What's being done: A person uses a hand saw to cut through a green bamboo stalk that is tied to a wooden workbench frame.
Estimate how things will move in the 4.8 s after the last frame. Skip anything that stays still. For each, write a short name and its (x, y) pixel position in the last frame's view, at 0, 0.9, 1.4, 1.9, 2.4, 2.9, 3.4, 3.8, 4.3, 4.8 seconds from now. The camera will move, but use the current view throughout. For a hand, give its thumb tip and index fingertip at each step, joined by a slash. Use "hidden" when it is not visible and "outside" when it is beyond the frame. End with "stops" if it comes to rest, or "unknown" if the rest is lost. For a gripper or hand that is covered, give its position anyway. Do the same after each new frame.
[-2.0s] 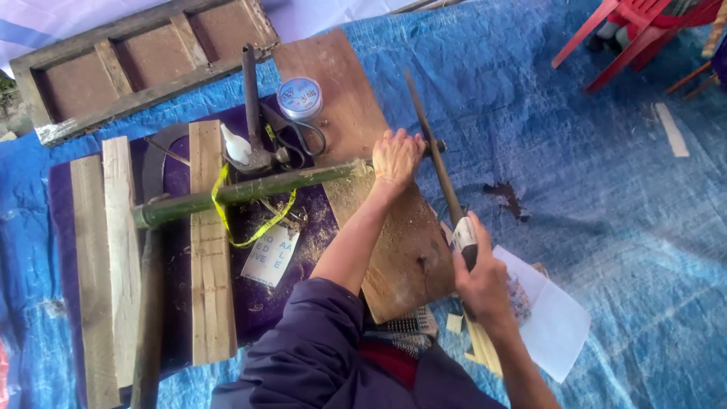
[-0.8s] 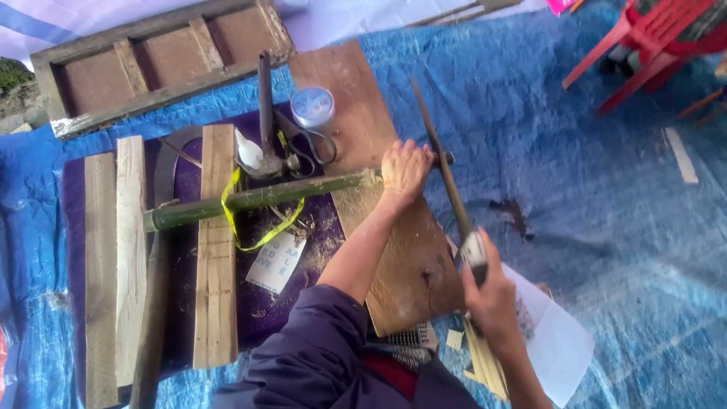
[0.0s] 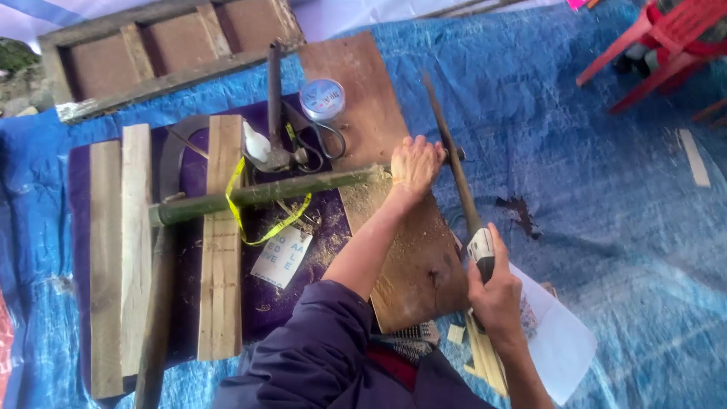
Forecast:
hand saw: (467, 204) (480, 246) (474, 226) (467, 205) (480, 246) (466, 213) (465, 207) (464, 207) (467, 200) (467, 185)
left hand: (438, 144)/(428, 159) (435, 140)/(426, 156) (437, 143)/(427, 158) (436, 142)/(428, 156) (434, 139)/(425, 154) (439, 142)/(429, 158) (439, 151)/(428, 158) (432, 163)/(425, 152) (436, 163)/(424, 153) (433, 152)/(421, 148)
right hand: (471, 263)/(494, 223) (485, 317)/(506, 275) (483, 296)/(501, 253) (472, 263)/(490, 224) (486, 316)/(507, 274) (469, 276)/(492, 235) (465, 270)/(487, 236) (464, 271)/(487, 240) (471, 261)/(493, 229) (479, 247)/(496, 220)

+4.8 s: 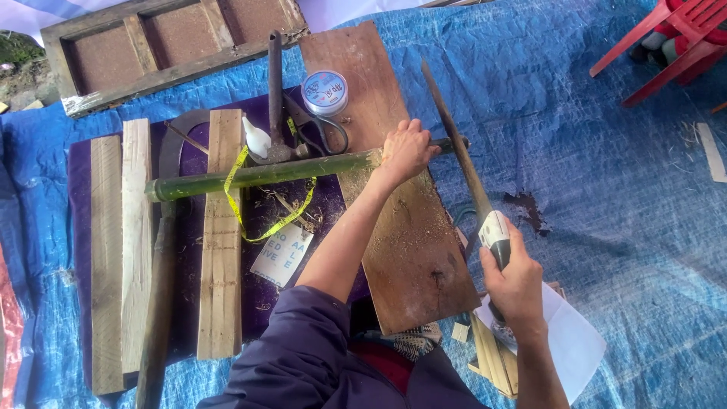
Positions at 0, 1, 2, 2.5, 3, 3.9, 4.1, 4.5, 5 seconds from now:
hand saw: (473, 184) (474, 204) (480, 220) (474, 212) (472, 208) (473, 210) (470, 209) stops
green bamboo stalk: (307, 168) (311, 177) (312, 188) (311, 180) (309, 180) (307, 176) (309, 169) (307, 175) (307, 175)
left hand: (438, 149)/(426, 145) (436, 163)/(424, 157) (425, 173)/(430, 155) (434, 167)/(429, 155) (445, 162)/(435, 153) (426, 158)/(432, 154) (428, 160)/(434, 155) (429, 160)/(431, 154) (438, 173)/(433, 149)
right hand: (484, 249)/(502, 221) (477, 269)/(500, 239) (481, 288)/(504, 257) (475, 277)/(500, 248) (472, 275)/(497, 244) (471, 273)/(493, 241) (472, 275)/(493, 243) (471, 272)/(493, 238) (467, 266)/(489, 239)

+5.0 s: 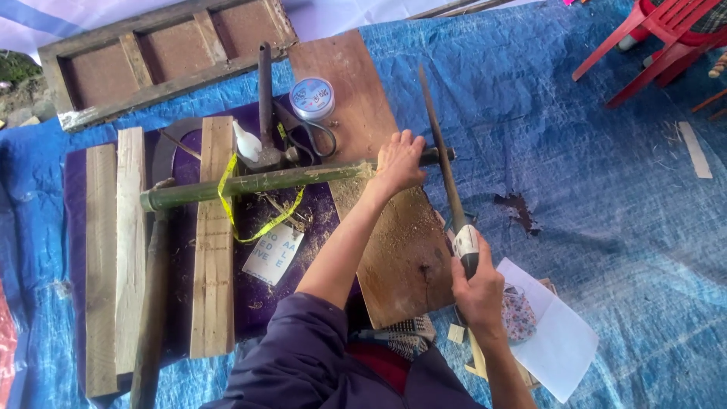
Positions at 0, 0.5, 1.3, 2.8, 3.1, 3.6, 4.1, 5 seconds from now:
hand saw: (453, 199) (450, 202) (453, 211) (446, 191) (448, 191) (492, 215) (478, 240) (482, 243)
left hand: (425, 172)/(419, 149) (426, 144)/(411, 155) (428, 150)/(414, 161) (425, 149)/(415, 156) stops
right hand: (452, 258)/(473, 231) (450, 263)/(472, 234) (456, 275)/(481, 233) (453, 245)/(468, 207) (454, 255)/(469, 219) (500, 304)/(537, 260) (489, 320)/(515, 284) (494, 323)/(519, 289)

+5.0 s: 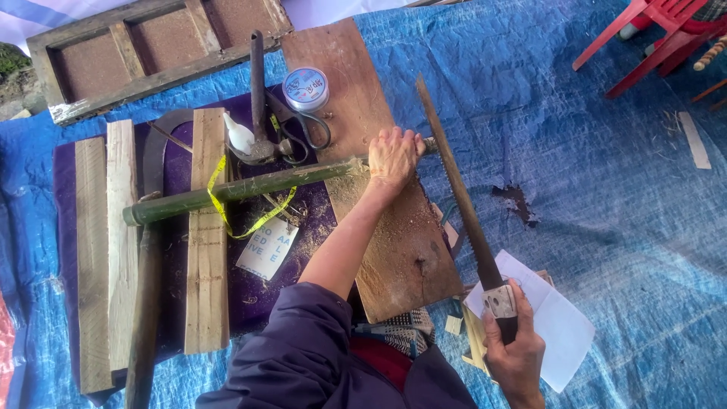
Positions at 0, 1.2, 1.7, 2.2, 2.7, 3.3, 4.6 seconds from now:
hand saw: (476, 236) (473, 240) (471, 244) (456, 229) (440, 188) (461, 160) (473, 198)
left hand: (418, 135)/(406, 146) (421, 137)/(407, 147) (419, 134)/(405, 148) (420, 138)/(406, 150) (420, 142)/(410, 151) (421, 140)/(409, 149) (418, 156)/(410, 139)
right hand: (488, 316)/(514, 283) (484, 319)/(511, 284) (482, 324)/(504, 285) (464, 302)/(482, 261) (443, 245)/(452, 205) (461, 232)/(491, 197) (475, 283)/(503, 254)

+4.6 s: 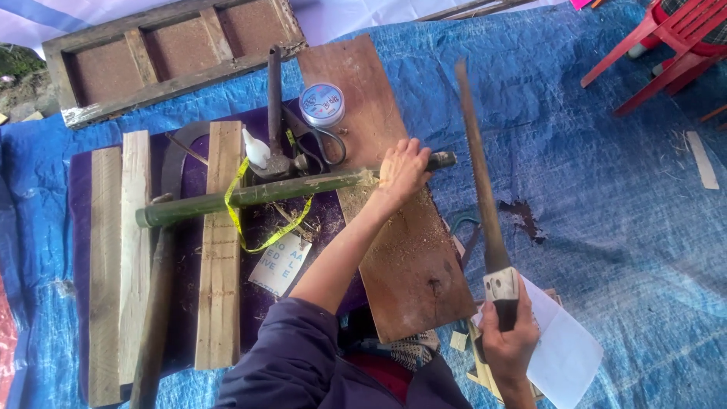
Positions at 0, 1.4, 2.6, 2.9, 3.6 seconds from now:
hand saw: (488, 218) (478, 245) (472, 243) (472, 240) (468, 244)
left hand: (431, 173)/(424, 155) (425, 172)/(421, 155) (425, 170)/(419, 157) (428, 147)/(415, 158) (426, 139)/(416, 151)
right hand: (489, 305)/(518, 276) (489, 323)/(514, 290) (481, 323)/(508, 292) (478, 317)/(505, 283) (476, 321)/(496, 284)

